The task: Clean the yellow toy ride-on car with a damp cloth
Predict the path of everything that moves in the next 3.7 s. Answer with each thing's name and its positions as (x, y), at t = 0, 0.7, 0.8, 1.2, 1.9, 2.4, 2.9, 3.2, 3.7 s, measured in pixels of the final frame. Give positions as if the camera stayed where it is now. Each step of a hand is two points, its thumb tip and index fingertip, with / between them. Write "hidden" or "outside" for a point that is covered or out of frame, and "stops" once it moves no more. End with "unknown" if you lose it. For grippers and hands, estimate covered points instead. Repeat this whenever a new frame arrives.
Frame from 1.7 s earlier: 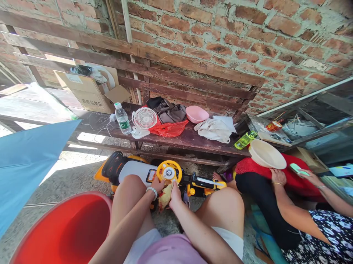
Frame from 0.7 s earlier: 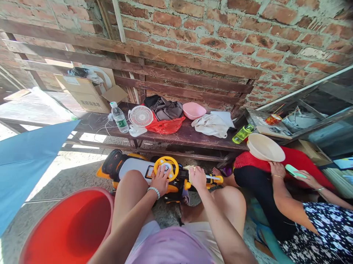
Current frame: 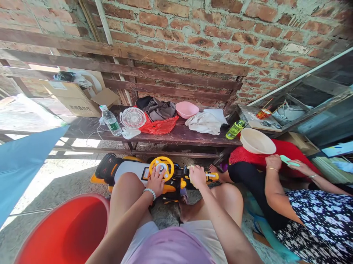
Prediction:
pale yellow cloth: (191, 169) (207, 171) (202, 179) (203, 188) (203, 192) (191, 190) (191, 193) (192, 189) (192, 185)
right hand: (192, 168)/(191, 171) (207, 170)/(207, 171) (203, 170)/(203, 171) (211, 177)/(208, 178) (204, 182)/(205, 178) (189, 179)/(187, 177) (186, 178)/(184, 176) (191, 175)/(187, 173) (190, 173)/(188, 168)

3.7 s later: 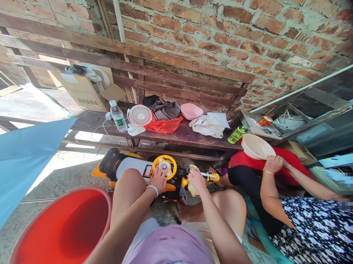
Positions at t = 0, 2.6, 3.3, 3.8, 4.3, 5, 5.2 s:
pale yellow cloth: (192, 185) hidden (183, 169) (197, 178) (191, 173) (195, 179) (209, 178)

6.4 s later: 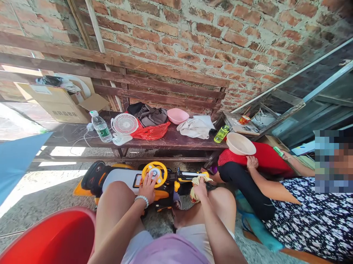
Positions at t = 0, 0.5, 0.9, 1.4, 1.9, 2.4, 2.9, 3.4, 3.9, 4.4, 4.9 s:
pale yellow cloth: (197, 186) (183, 189) (179, 189) (187, 195) (180, 191) (182, 185) (186, 172) (177, 174) (178, 172) (183, 178) (183, 180)
right hand: (196, 184)/(201, 177) (182, 190)/(183, 179) (180, 190)/(175, 179) (187, 190)/(185, 182) (180, 188)/(177, 180) (181, 181)/(180, 173) (184, 174)/(185, 166) (175, 172)/(175, 169) (179, 165)/(180, 166) (183, 172)/(184, 171) (183, 172)/(181, 171)

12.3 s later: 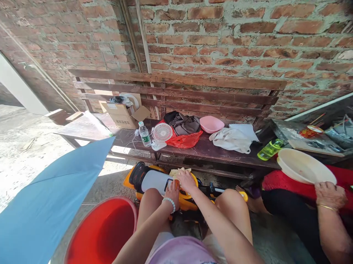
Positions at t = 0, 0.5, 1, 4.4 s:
pale yellow cloth: (178, 174) (185, 187) (184, 195) hidden
right hand: (181, 179)/(176, 178) (184, 204)/(178, 200) (191, 204)/(185, 203) unknown

